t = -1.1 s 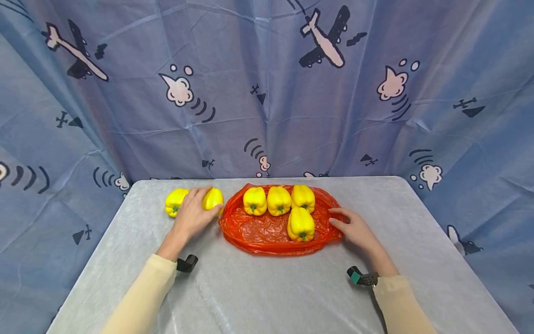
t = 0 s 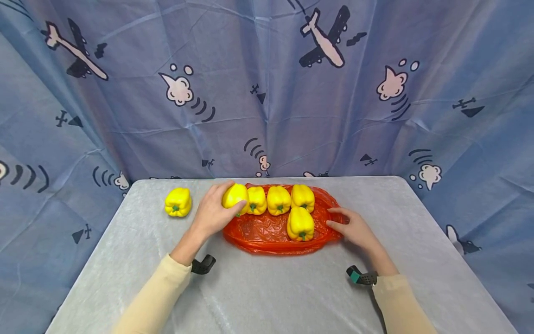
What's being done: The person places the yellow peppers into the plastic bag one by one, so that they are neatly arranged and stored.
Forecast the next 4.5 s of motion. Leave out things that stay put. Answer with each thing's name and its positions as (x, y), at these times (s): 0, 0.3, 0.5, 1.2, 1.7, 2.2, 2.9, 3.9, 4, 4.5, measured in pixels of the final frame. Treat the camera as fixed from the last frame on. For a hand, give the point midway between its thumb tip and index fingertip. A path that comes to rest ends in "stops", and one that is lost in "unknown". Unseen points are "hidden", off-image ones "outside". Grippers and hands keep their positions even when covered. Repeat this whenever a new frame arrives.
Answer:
yellow bell pepper: (235, 199) (245, 204) (253, 208) (269, 220) (274, 224) stops
left hand: (249, 191) (259, 195) (267, 199) (282, 211) (285, 213) (285, 212) (276, 212) (221, 195) (214, 192) (190, 187)

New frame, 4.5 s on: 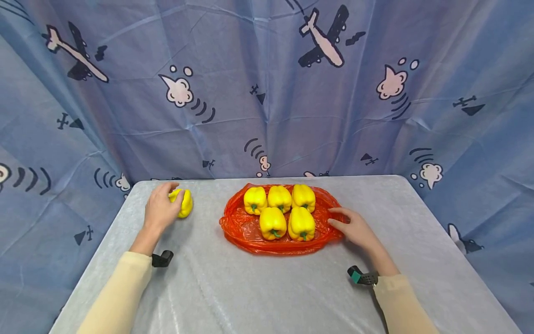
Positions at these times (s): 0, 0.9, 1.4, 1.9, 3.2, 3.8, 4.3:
yellow bell pepper: (179, 203) (179, 204) (180, 205) (188, 204) (235, 206) (242, 218) (247, 221)
left hand: (191, 188) (191, 193) (193, 194) (201, 194) (246, 195) (254, 206) (259, 210)

